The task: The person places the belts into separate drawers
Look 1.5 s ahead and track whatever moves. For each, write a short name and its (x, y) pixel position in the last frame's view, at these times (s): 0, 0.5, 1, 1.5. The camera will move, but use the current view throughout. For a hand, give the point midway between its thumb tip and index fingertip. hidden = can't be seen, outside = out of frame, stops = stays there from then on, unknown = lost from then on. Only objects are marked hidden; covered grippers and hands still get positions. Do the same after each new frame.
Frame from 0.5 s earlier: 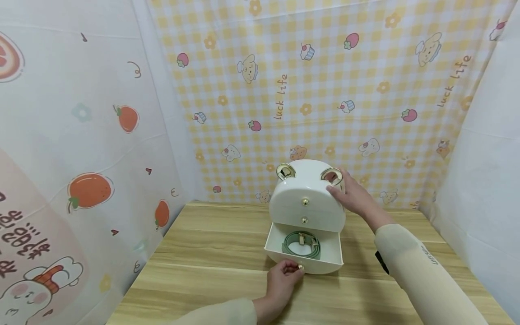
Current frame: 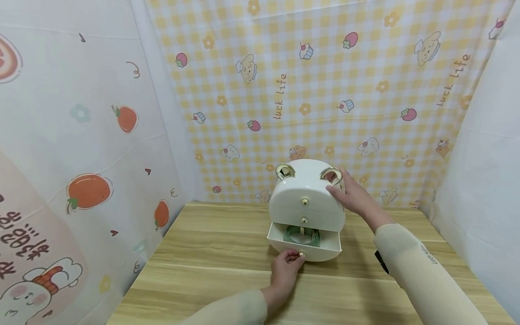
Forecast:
left hand: (301, 258) (301, 249) (302, 245) unknown

